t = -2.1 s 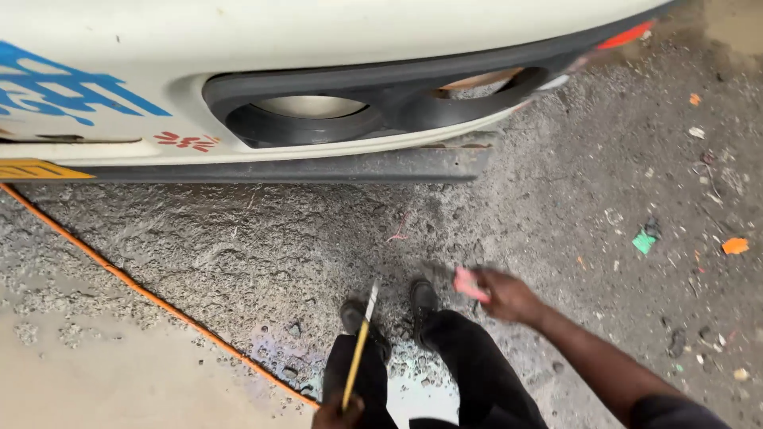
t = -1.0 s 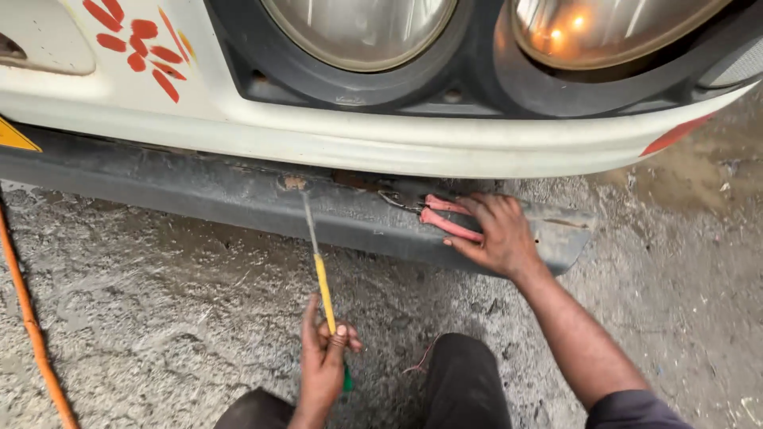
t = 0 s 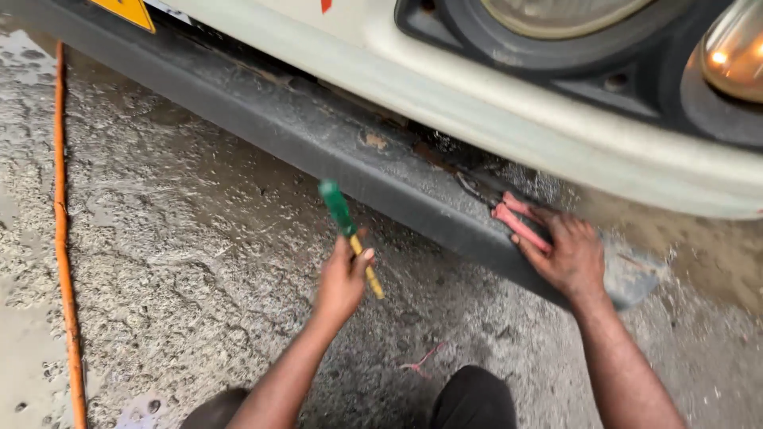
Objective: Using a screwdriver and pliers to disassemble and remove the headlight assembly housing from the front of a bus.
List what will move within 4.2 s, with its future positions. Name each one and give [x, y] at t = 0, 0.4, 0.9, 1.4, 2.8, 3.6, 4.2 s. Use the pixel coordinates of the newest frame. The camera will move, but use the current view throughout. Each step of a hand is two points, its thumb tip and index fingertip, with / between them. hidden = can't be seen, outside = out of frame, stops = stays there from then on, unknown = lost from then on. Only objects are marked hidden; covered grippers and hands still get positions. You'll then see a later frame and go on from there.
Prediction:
pink-handled pliers: [505, 207] [502, 207] [496, 226] [432, 283] [467, 192] [496, 178] [496, 178]
yellow-sleeved screwdriver shaft: [367, 268] [372, 253] [353, 259] [364, 270] [292, 254] [359, 116] [358, 111]
green screwdriver handle: [337, 207] [334, 180] [356, 177] [381, 186] [393, 237] [412, 244] [420, 247]
left hand: [369, 251]/[360, 229] [367, 232]/[364, 207] [348, 228]/[350, 205] [360, 237]/[370, 216] [276, 226]/[288, 222] [394, 133]/[396, 122] [392, 116]/[390, 105]
right hand: [516, 240]/[533, 209] [513, 235]/[530, 207] [496, 244]/[499, 227] [421, 297]/[435, 273] [484, 210]/[491, 194] [394, 224]/[393, 224] [426, 228]/[413, 233]

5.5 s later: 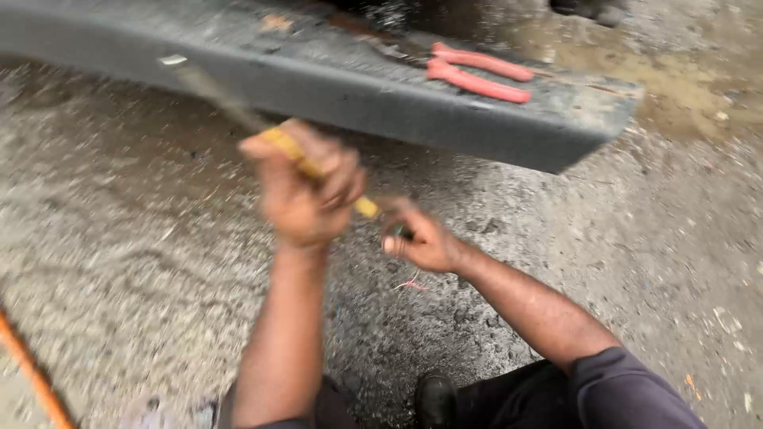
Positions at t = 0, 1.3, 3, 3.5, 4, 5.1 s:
yellow-sleeved screwdriver shaft: [312, 167] outside outside outside hidden outside
green screwdriver handle: [403, 232] [208, 180] hidden outside [72, 80] hidden
left hand: [248, 152]/[315, 169] [245, 188]/[206, 164] [96, 20]/outside outside unknown
right hand: [386, 246]/[383, 225] outside outside unknown

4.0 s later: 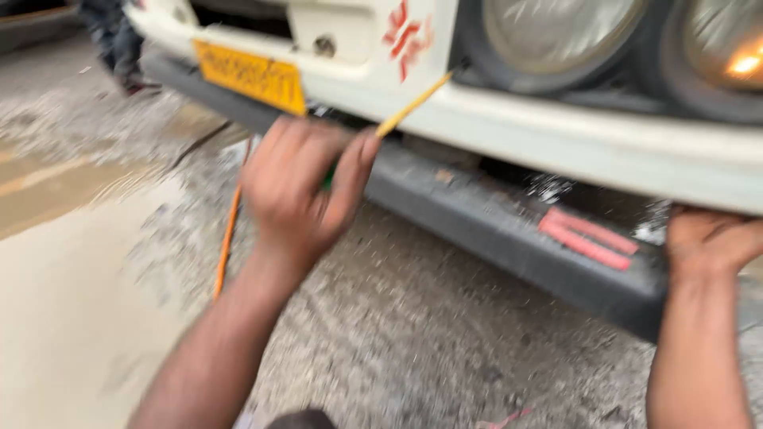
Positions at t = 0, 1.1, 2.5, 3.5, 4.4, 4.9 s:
yellow-sleeved screwdriver shaft: [414, 105] [383, 120] [400, 125] [379, 142] [368, 164] [415, 169]
green screwdriver handle: [330, 179] hidden hidden hidden [290, 233] [335, 228]
left hand: [370, 135]/[349, 148] [346, 237]/[333, 145] [403, 243]/[361, 141] [334, 267]/[298, 159] [306, 251]/[284, 228] [346, 243]/[309, 232]
right hand: outside/[743, 156] [319, 232]/[312, 199] [350, 233]/[334, 194] [320, 242]/[324, 232] outside outside

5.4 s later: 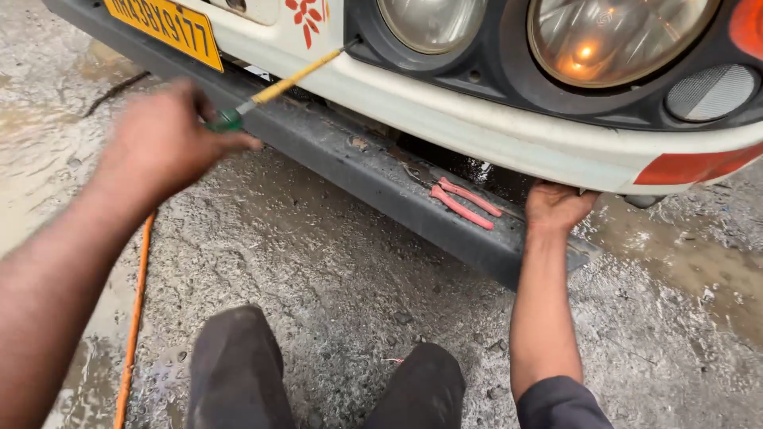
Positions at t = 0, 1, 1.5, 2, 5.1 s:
yellow-sleeved screwdriver shaft: [296, 77] [287, 64] [256, 81] [260, 94] [250, 71]
green screwdriver handle: [222, 122] [213, 94] [158, 119] [166, 153] [150, 93]
left hand: [239, 134]/[208, 146] [203, 106]/[174, 125] [170, 126]/[156, 155] [178, 136]/[151, 141] [176, 101]/[150, 105]
right hand: [606, 181]/[589, 157] [594, 189]/[583, 164] [572, 195]/[564, 176] [561, 196]/[554, 173] [547, 188]/[542, 168]

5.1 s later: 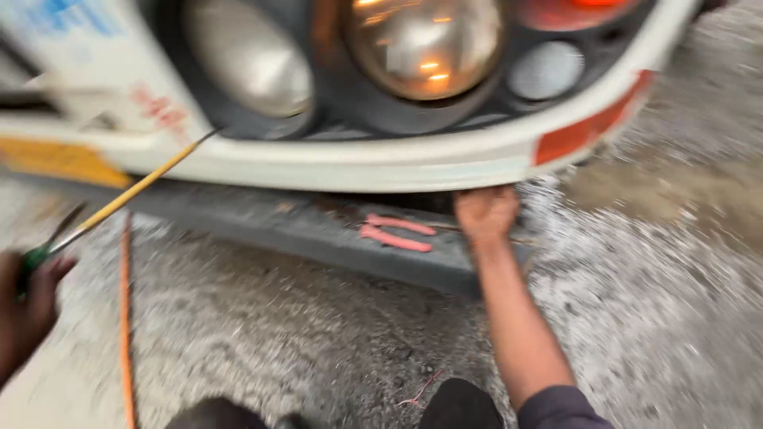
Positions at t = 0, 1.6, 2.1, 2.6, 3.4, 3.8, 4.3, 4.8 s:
yellow-sleeved screwdriver shaft: [139, 186] [141, 213] [78, 267] [169, 201] [196, 190] [191, 188] [225, 198] [235, 190]
green screwdriver handle: [31, 262] hidden hidden [139, 272] [133, 271] [135, 256] [139, 285] [173, 287]
left hand: [63, 257]/[42, 270] [185, 292]/[194, 285] [108, 341]/[120, 332] [146, 283]/[114, 265] [145, 268]/[112, 276] [142, 259]/[95, 266] [164, 279]/[158, 286] [182, 267]/[182, 286]

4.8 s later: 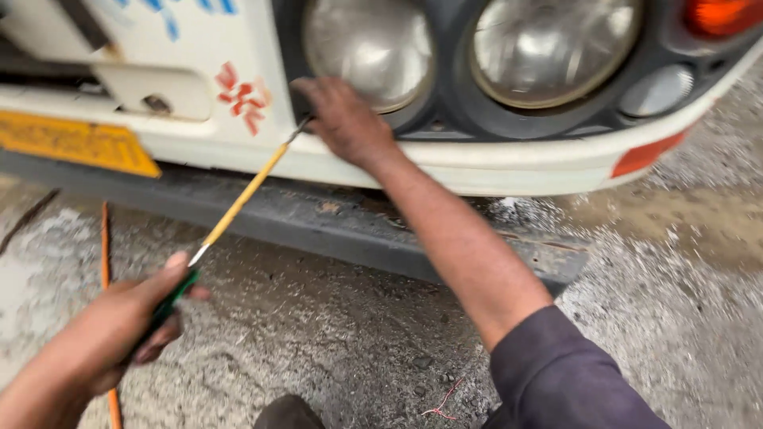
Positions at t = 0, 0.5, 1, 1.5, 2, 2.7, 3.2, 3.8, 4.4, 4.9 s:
yellow-sleeved screwdriver shaft: [246, 194] [257, 192] [259, 184] [243, 188] [239, 184] [355, 261] [429, 367] [417, 387] [410, 379] [394, 389]
green screwdriver handle: [170, 298] [187, 284] [201, 272] [182, 277] [156, 295] [325, 385] outside hidden hidden hidden
left hand: [184, 275]/[179, 297] [209, 272]/[187, 288] [219, 269]/[217, 262] [178, 292]/[161, 272] [169, 295]/[118, 280] [238, 317]/[252, 287] [303, 124]/[305, 112] [316, 115]/[307, 112] [310, 122]/[298, 110] [307, 125]/[296, 116]
right hand: [307, 129]/[296, 82] [332, 117]/[312, 82] [275, 190]/[252, 178] [246, 168]/[241, 174] [248, 166]/[246, 166] [347, 274]/[344, 273] [421, 376]/[420, 375] [410, 399]/[408, 397] [398, 407]/[399, 404] [383, 416]/[383, 413]

